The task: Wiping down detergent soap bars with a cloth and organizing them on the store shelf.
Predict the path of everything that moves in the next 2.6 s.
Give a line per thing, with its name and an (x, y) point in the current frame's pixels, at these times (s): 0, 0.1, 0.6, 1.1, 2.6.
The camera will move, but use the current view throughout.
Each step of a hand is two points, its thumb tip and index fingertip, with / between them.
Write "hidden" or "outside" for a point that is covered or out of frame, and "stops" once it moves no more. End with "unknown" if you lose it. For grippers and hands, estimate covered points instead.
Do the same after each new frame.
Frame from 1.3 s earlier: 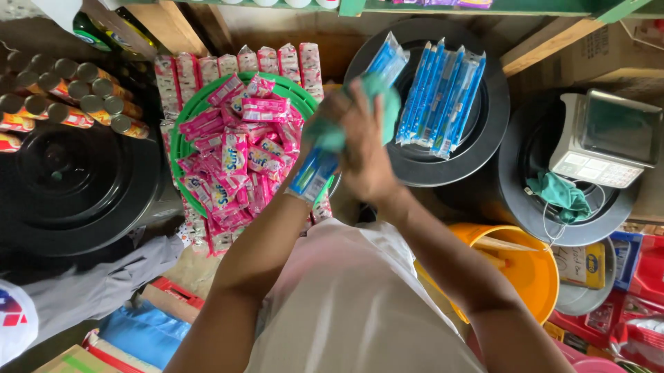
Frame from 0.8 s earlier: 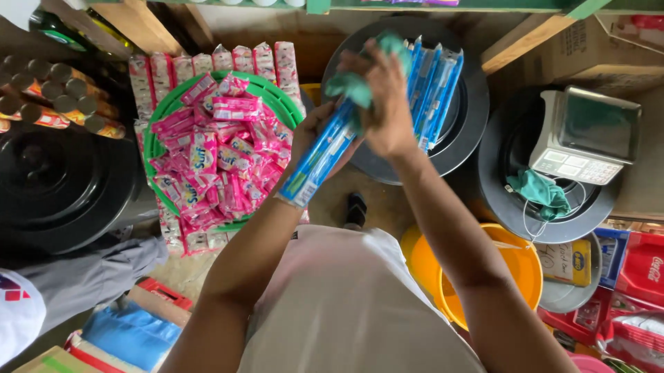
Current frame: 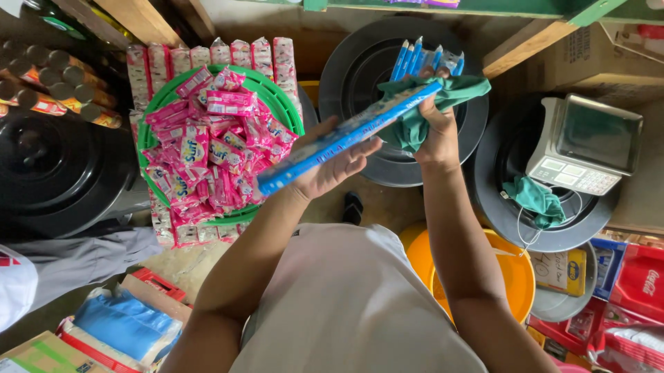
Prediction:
long blue wrapped detergent bar: (351, 136) (342, 131) (345, 130) (343, 128) (342, 125)
teal green cloth: (423, 108) (423, 102) (385, 99) (379, 81) (387, 58)
left hand: (333, 122)/(379, 118) (325, 110)/(376, 110) (323, 108)/(350, 94) (320, 96)/(357, 90) (314, 107)/(355, 84)
right hand: (431, 98)/(438, 70) (423, 92)/(414, 74) (358, 116)/(372, 80) (359, 102)/(351, 78) (362, 82)/(352, 61)

